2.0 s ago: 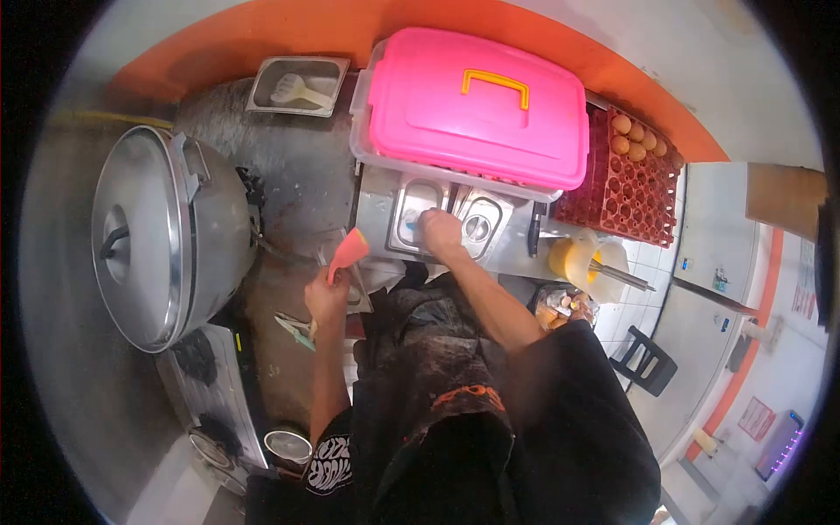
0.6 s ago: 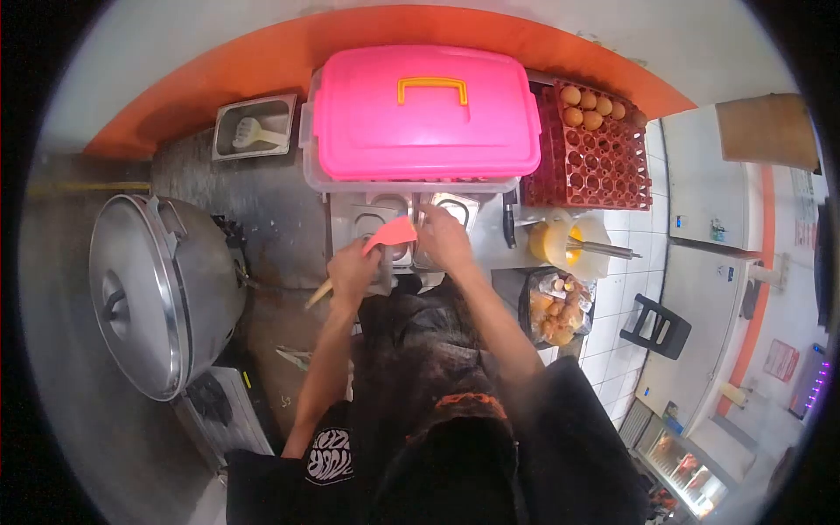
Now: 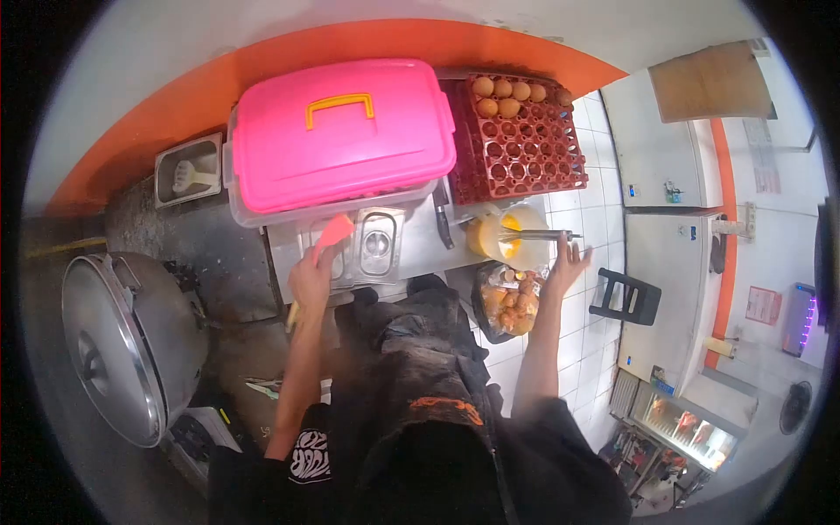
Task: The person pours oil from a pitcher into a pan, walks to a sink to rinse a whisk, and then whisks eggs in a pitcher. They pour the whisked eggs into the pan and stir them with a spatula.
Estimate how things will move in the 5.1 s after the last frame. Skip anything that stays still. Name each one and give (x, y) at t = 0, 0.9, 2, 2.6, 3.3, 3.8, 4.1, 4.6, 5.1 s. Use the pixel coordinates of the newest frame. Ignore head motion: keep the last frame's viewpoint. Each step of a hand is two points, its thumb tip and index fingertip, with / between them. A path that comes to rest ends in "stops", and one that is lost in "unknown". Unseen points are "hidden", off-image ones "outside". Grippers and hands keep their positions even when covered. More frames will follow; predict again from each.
pink spatula with wooden handle: (319, 249) (500, 215) (493, 251) (500, 260) (502, 260) (505, 259) (506, 258) (507, 256) (515, 255)
metal whisk: (535, 235) (535, 229) (545, 234) (551, 228) (549, 227) (553, 232) (558, 228) (571, 225) (587, 237)
left hand: (335, 251)/(326, 253) (518, 225)/(501, 207) (508, 255)/(493, 265) (513, 262)/(499, 270) (516, 263)/(502, 273) (517, 263)/(506, 275) (517, 263)/(507, 276) (515, 262)/(506, 272) (519, 263)/(511, 262)
right hand: (568, 239)/(580, 242) (546, 214)/(544, 222) (561, 213)/(553, 219) (549, 213)/(546, 219) (558, 212)/(554, 213) (558, 214)/(554, 221) (576, 210)/(565, 220) (569, 213)/(567, 222) (608, 223)/(602, 232)

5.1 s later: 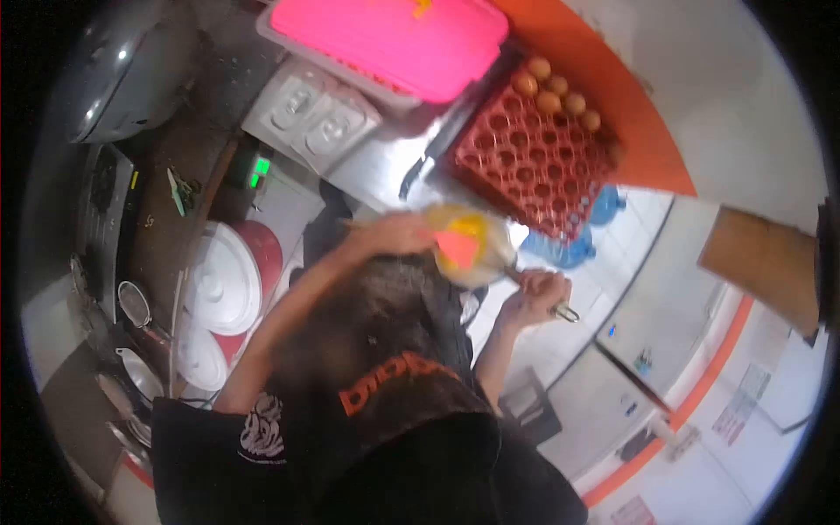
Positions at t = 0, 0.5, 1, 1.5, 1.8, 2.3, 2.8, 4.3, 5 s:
pink spatula with wooden handle: (436, 236) (424, 224) (412, 224) (409, 220) (411, 218) (412, 220) (414, 219) (422, 224) (398, 248)
clear plastic pitcher of eggs: (469, 244) (465, 238) (464, 242) (460, 242) (458, 244) (459, 243) (461, 241) (467, 245) (434, 248)
metal whisk: (522, 281) (506, 256) (501, 246) (499, 254) (489, 239) (496, 241) (497, 239) (503, 253) (467, 257)
left hand: (431, 246)/(427, 241) (424, 236)/(414, 239) (417, 229)/(417, 231) (414, 226)/(415, 233) (419, 223)/(417, 231) (416, 225)/(415, 233) (417, 224)/(414, 231) (421, 229)/(422, 236) (402, 255)/(391, 253)
right hand: (556, 281)/(540, 284) (527, 249)/(512, 253) (519, 236)/(507, 240) (489, 233)/(489, 234) (500, 223)/(492, 234) (505, 224)/(499, 232) (514, 222)/(504, 231) (526, 237)/(511, 247) (498, 237)/(489, 244)

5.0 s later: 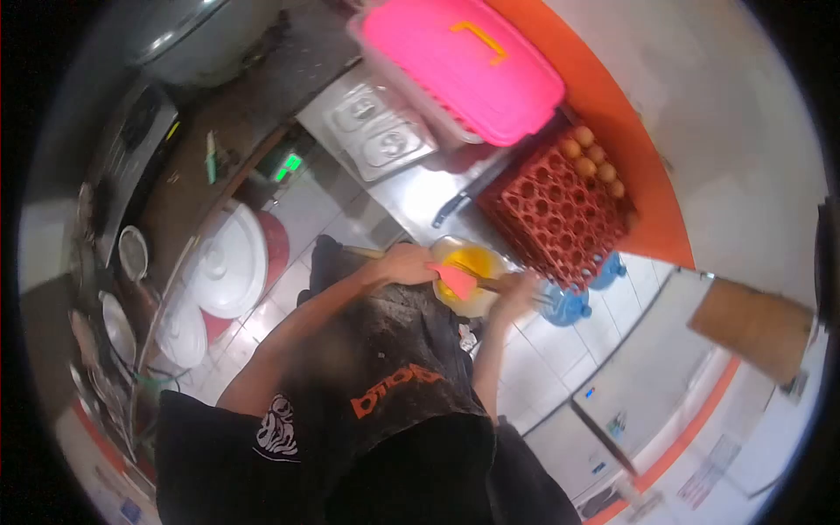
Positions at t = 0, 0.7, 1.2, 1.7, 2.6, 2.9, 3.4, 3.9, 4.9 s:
pink spatula with wooden handle: (433, 268) (235, 351) (187, 403) (161, 420) (134, 394) (122, 365) (127, 347) stops
clear plastic pitcher of eggs: (466, 274) (235, 334) (171, 386) (149, 406) (125, 378) (114, 347) (121, 327) stops
metal whisk: (497, 286) (214, 352) (157, 377) (135, 399) (107, 378) (103, 342) (105, 318) stops
left hand: (436, 274)/(424, 272) (233, 356)/(239, 352) (183, 403)/(189, 399) (157, 420)/(163, 417) (131, 395)/(136, 391) (119, 365)/(125, 362) (125, 347)/(130, 343) stops
right hand: (529, 274)/(519, 278) (203, 335)/(208, 334) (150, 373)/(152, 371) (128, 393)/(128, 392) (101, 370)/(102, 371) (99, 334)/(99, 336) (101, 313)/(103, 312) stops

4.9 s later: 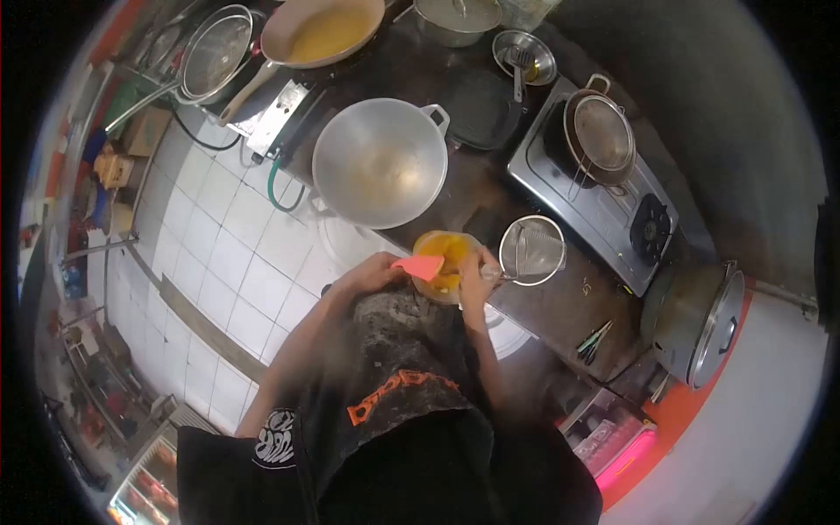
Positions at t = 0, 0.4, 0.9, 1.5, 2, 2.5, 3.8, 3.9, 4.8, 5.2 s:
right hand: (483, 249)/(487, 254) (507, 267)/(508, 282) (487, 256)/(485, 263) (483, 249)/(478, 263) (491, 255)/(491, 262) (469, 248)/(467, 258) (500, 270)/(496, 280) (490, 278)/(488, 288) (481, 253)/(483, 252) (486, 255)/(486, 260)

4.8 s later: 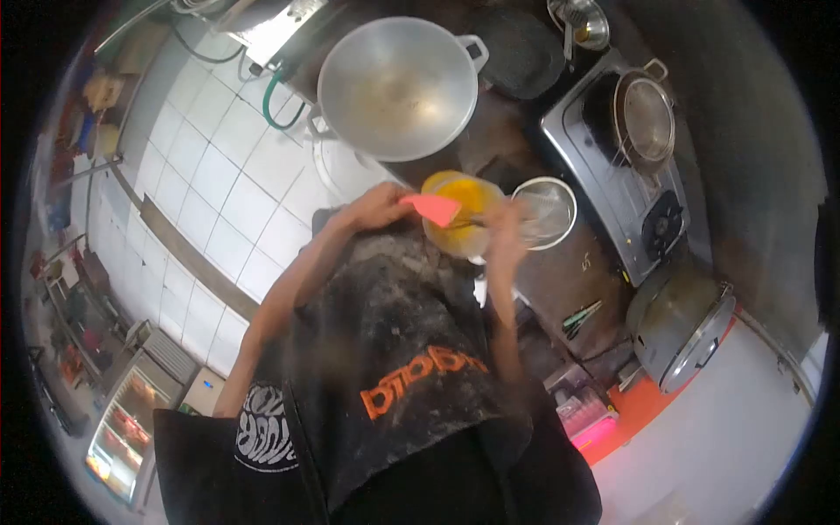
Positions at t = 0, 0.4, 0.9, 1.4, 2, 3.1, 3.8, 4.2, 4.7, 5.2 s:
pink spatula with wooden handle: (409, 199) (410, 199) (410, 202) (409, 201) (408, 200) (264, 85) (242, 90) (250, 85) (251, 103) (251, 89)
metal whisk: (491, 220) (503, 219) (504, 218) (499, 217) (502, 215) (447, 198) (467, 203) (450, 202) stops
left hand: (416, 208)/(420, 207) (417, 209)/(420, 208) (415, 210)/(422, 209) (414, 209)/(421, 207) (416, 205)/(420, 201) (257, 66)/(269, 74) (246, 72)/(249, 74) (254, 68)/(260, 70) (252, 79)/(255, 84) (254, 73)/(258, 74)
right hand: (503, 212)/(505, 211) (512, 216)/(510, 222) (511, 218)/(514, 219) (511, 202)/(508, 215) (515, 208)/(514, 213) (466, 178)/(459, 195) (489, 190)/(483, 202) (472, 182)/(469, 199) stops

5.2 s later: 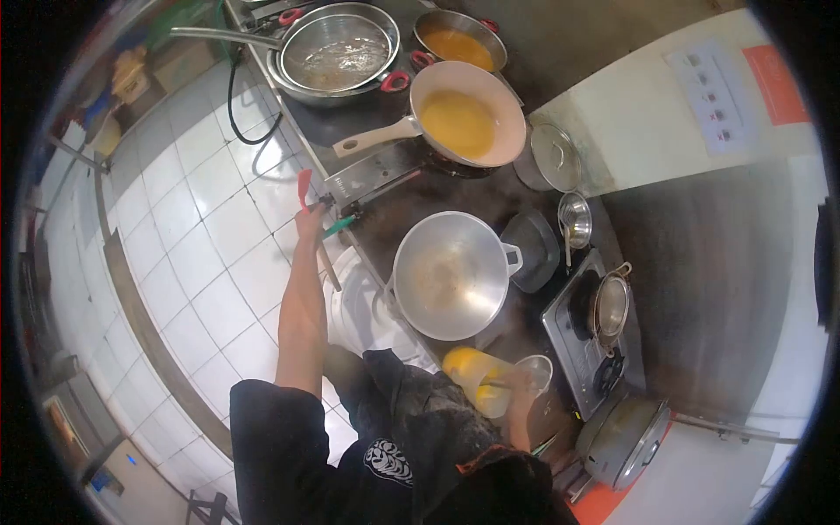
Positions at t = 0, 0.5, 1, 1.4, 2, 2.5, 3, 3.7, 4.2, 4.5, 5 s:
pink spatula with wooden handle: (311, 218) (294, 151) (324, 109) (320, 98) (226, 252) (456, 378) stops
metal whisk: (504, 383) (507, 385) (501, 387) (504, 388) (505, 382) (515, 387) stops
left hand: (322, 203)/(321, 204) (304, 139)/(306, 142) (326, 97)/(331, 101) (325, 83)/(328, 83) (257, 235)/(253, 215) (478, 383)/(472, 373) (480, 387)/(474, 378) stops
right hand: (519, 372)/(515, 380) (521, 374)/(514, 379) (511, 376)/(503, 381) (510, 376)/(503, 381) (520, 369)/(513, 374) (523, 368)/(516, 375) (534, 371)/(526, 373) (537, 377)/(529, 383) (534, 376)/(530, 376) stops

